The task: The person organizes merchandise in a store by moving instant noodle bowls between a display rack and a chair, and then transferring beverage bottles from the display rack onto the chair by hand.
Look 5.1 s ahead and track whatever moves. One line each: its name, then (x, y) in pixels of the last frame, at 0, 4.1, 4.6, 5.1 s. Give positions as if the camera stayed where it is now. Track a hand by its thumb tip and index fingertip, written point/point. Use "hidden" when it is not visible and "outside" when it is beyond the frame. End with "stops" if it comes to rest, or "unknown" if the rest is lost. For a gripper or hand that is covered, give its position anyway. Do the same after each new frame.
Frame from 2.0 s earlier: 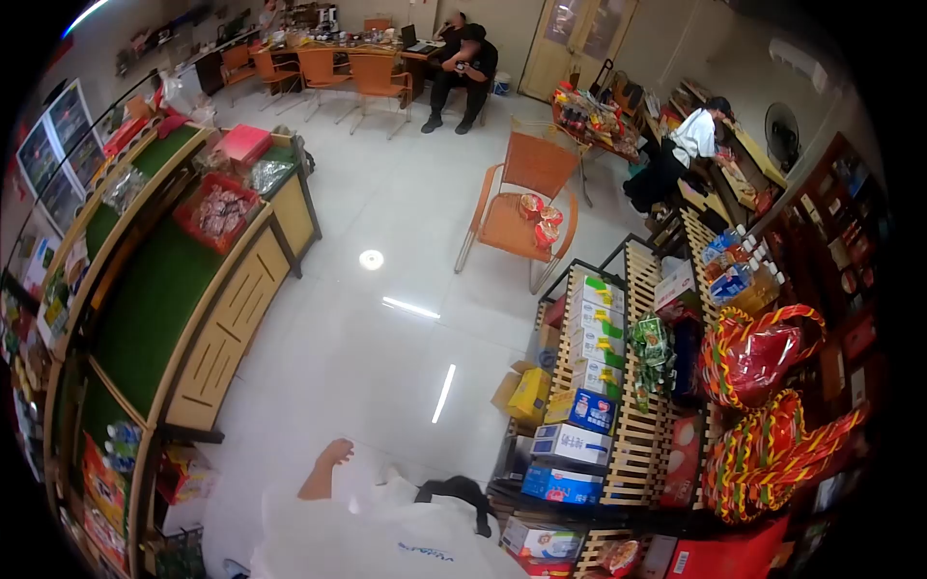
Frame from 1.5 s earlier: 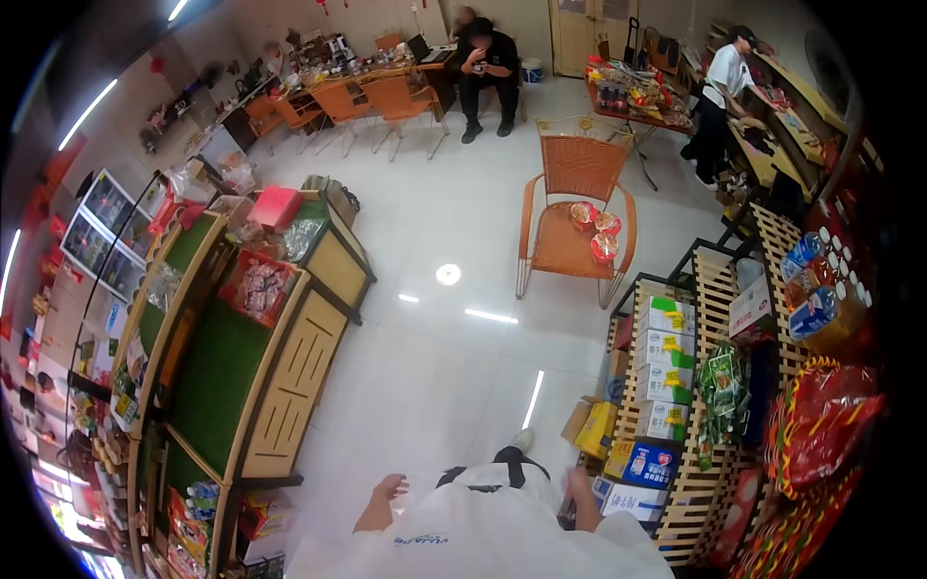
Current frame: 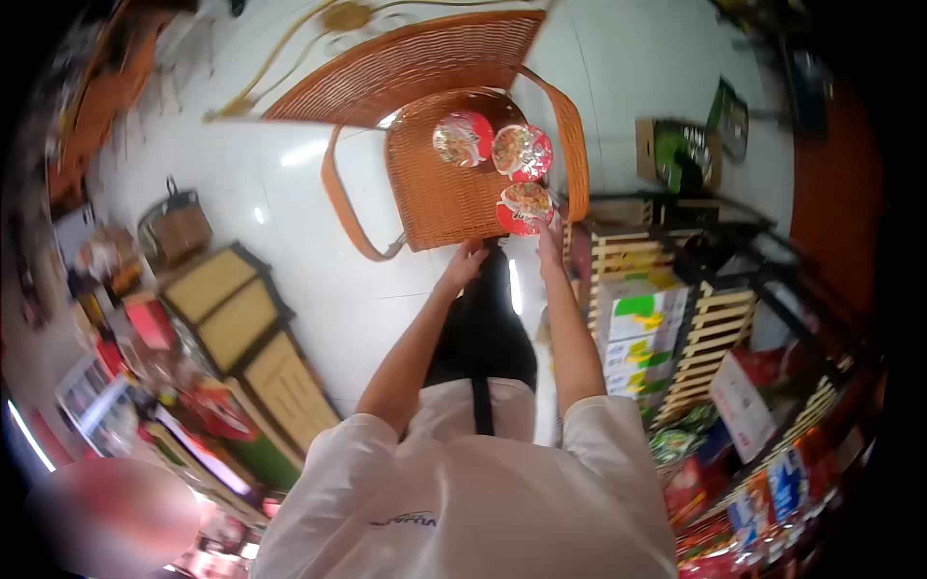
red instant noodle bowl: (524, 207) hidden (604, 547) (604, 547)

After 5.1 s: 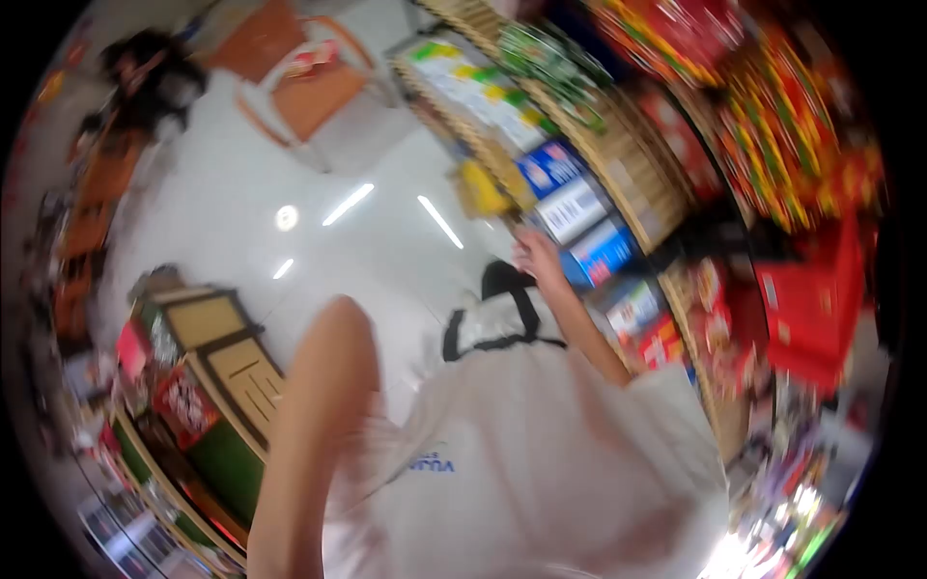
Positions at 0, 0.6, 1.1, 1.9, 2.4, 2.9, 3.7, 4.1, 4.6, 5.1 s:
red instant noodle bowl: (301, 64) (301, 64) (301, 64) (293, 64) (251, 23) outside (278, 161) (380, 411) (600, 511) (690, 489)

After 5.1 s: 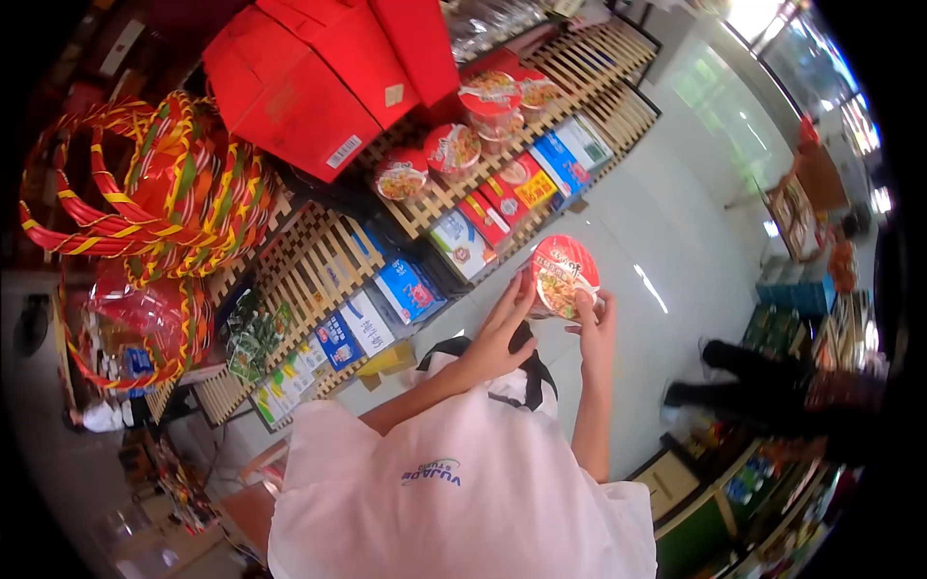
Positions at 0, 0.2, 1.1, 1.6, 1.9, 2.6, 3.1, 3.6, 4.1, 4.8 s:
red instant noodle bowl: (563, 275) (526, 200) (315, 236) hidden hidden hidden hidden hidden hidden hidden
left hand: (533, 343)/(536, 291) (516, 281)/(494, 231) (343, 395)/(342, 370) (303, 502)/(289, 494) (286, 508)/(275, 504) (169, 508)/(163, 503) stops
right hand: (584, 297)/(591, 291) (546, 226)/(557, 221) (348, 363)/(347, 370) (291, 485)/(295, 485) (275, 497)/(279, 496) (166, 501)/(159, 500) (166, 505)/(162, 505) stops

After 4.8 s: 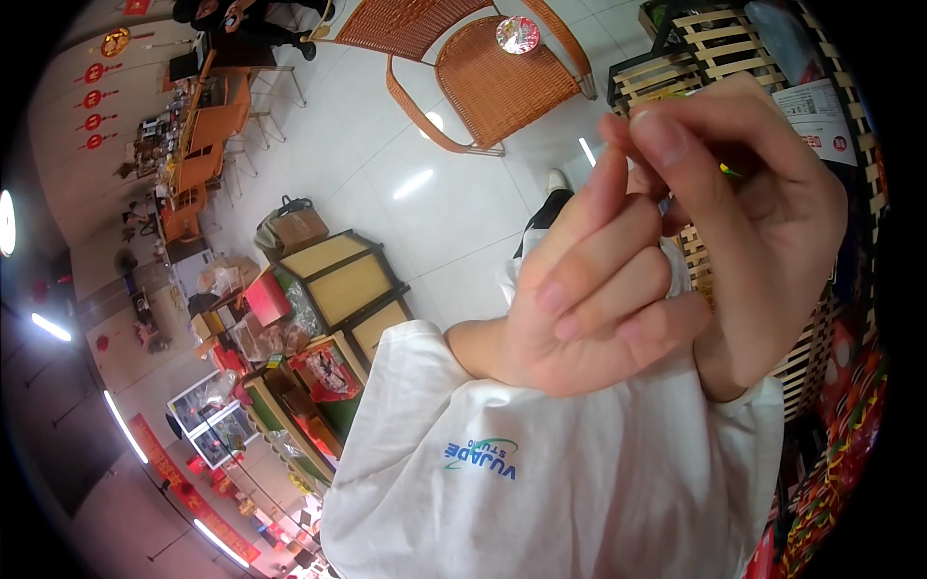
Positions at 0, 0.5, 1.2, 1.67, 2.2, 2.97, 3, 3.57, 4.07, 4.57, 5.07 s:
left hand: (592, 151)/(641, 141) (590, 165)/(651, 179) (607, 172)/(656, 174) (597, 185)/(674, 203) (603, 193)/(689, 205) (636, 200)/(684, 209) (637, 200)/(684, 210) (639, 209)/(686, 215) (615, 210)/(655, 215) (522, 119)/(527, 138) (493, 49)/(496, 57)
right hand: (657, 126)/(652, 126) (674, 157)/(666, 151) (677, 157)/(663, 144) (685, 167)/(673, 154) (681, 181)/(679, 159) (692, 194)/(703, 181) (693, 193)/(704, 180) (687, 212)/(706, 209) (678, 204)/(682, 194) (575, 88)/(573, 95) (534, 69)/(540, 83)

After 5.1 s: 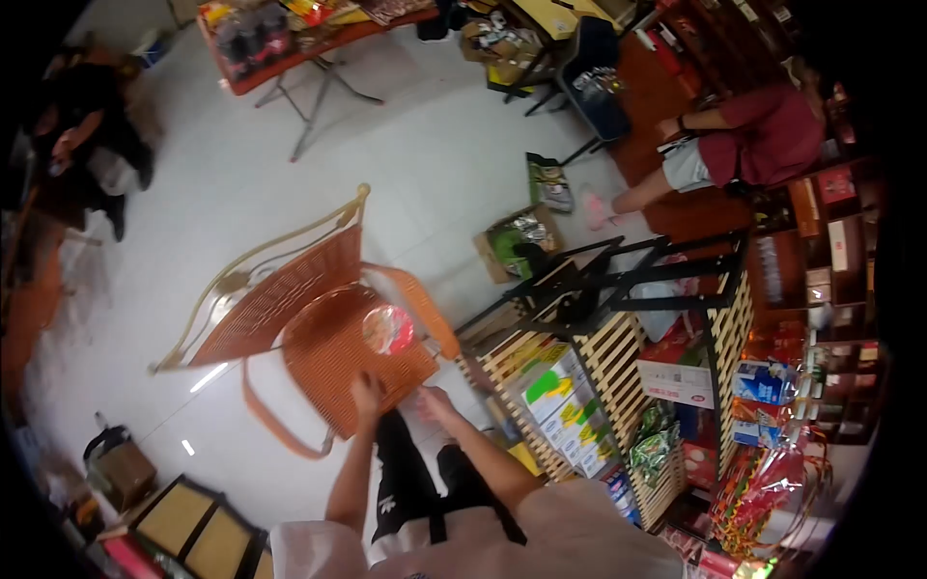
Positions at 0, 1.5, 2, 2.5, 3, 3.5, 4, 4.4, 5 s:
red instant noodle bowl: (387, 330) outside outside outside outside outside (687, 566) stops
left hand: (376, 369)/(377, 375) outside outside outside outside outside (679, 576)/(679, 564) outside/(679, 569) outside
right hand: (418, 387)/(419, 393) outside outside outside outside outside (684, 572)/(683, 567) (686, 569)/(682, 561) outside

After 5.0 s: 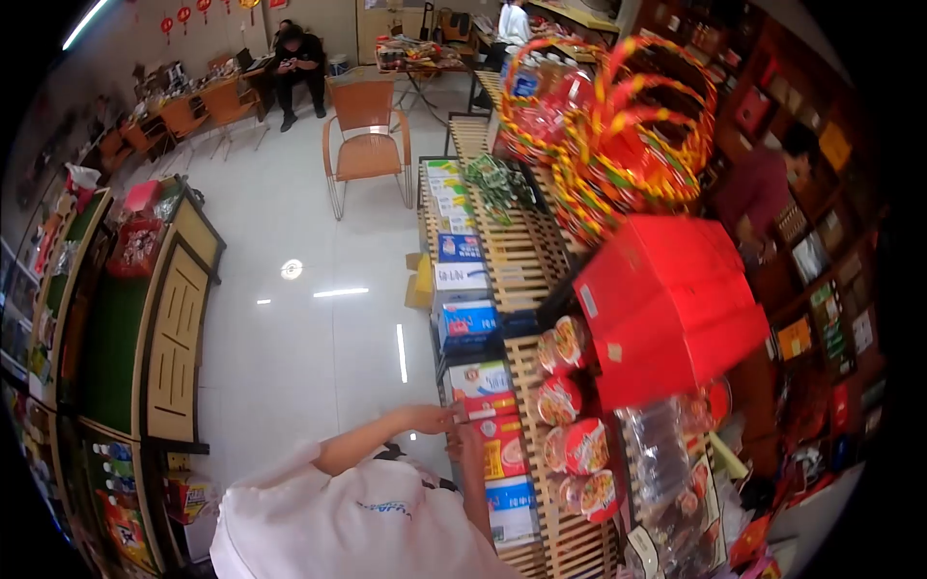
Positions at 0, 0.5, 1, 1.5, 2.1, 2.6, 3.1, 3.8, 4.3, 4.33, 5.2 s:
blue-label drink bottle with white cap: hidden (508, 68) (508, 68) (508, 68) (506, 61) (500, 71) (400, 75) (356, 120) (345, 129) stops
left hand: (457, 430)/(457, 416) (325, 300)/(336, 307) (343, 201)/(349, 211) (368, 159)/(372, 170) (472, 74)/(479, 68) (496, 63)/(502, 53) (408, 72)/(413, 68) (358, 117)/(348, 117) (343, 126)/(343, 131) (342, 124)/(343, 129) (326, 129)/(327, 135)
right hand: (464, 432)/(459, 429) (359, 343)/(372, 338) (380, 217)/(390, 220) (413, 158)/(422, 162) (489, 43)/(506, 39) (490, 48)/(497, 48) (401, 56)/(405, 52) (355, 111)/(361, 110) (346, 125)/(353, 123) (347, 127)/(354, 124) (359, 125)/(362, 128)

